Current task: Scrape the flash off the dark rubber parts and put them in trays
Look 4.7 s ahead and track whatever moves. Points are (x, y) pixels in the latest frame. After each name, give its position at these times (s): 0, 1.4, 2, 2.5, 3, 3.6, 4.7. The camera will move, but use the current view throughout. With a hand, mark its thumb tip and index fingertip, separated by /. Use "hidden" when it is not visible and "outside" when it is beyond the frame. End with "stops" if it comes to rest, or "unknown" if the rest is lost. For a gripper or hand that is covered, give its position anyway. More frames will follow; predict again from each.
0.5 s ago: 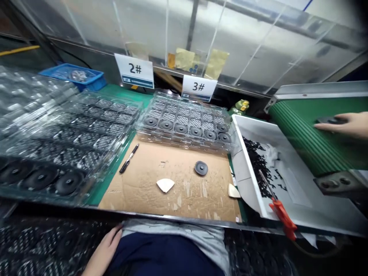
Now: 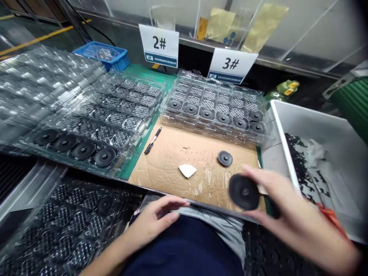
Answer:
dark round rubber part: (244, 192) (169, 171) (196, 187) (235, 200) (233, 206) (232, 213) (197, 180)
white wedge-shaped scraper: (187, 170) (190, 172) (200, 203) (233, 218) (237, 219) (211, 183) (190, 187)
left hand: (178, 213)/(185, 199) (165, 172)/(169, 162) (200, 190)/(195, 171) (238, 207)/(227, 182) (242, 205)/(249, 223) (224, 203)/(235, 199) (198, 191)/(194, 168)
right hand: (235, 212)/(231, 177) (187, 175)/(184, 166) (207, 196)/(196, 188) (254, 224)/(243, 210) (267, 229)/(255, 227) (214, 191)/(213, 180) (208, 193)/(201, 176)

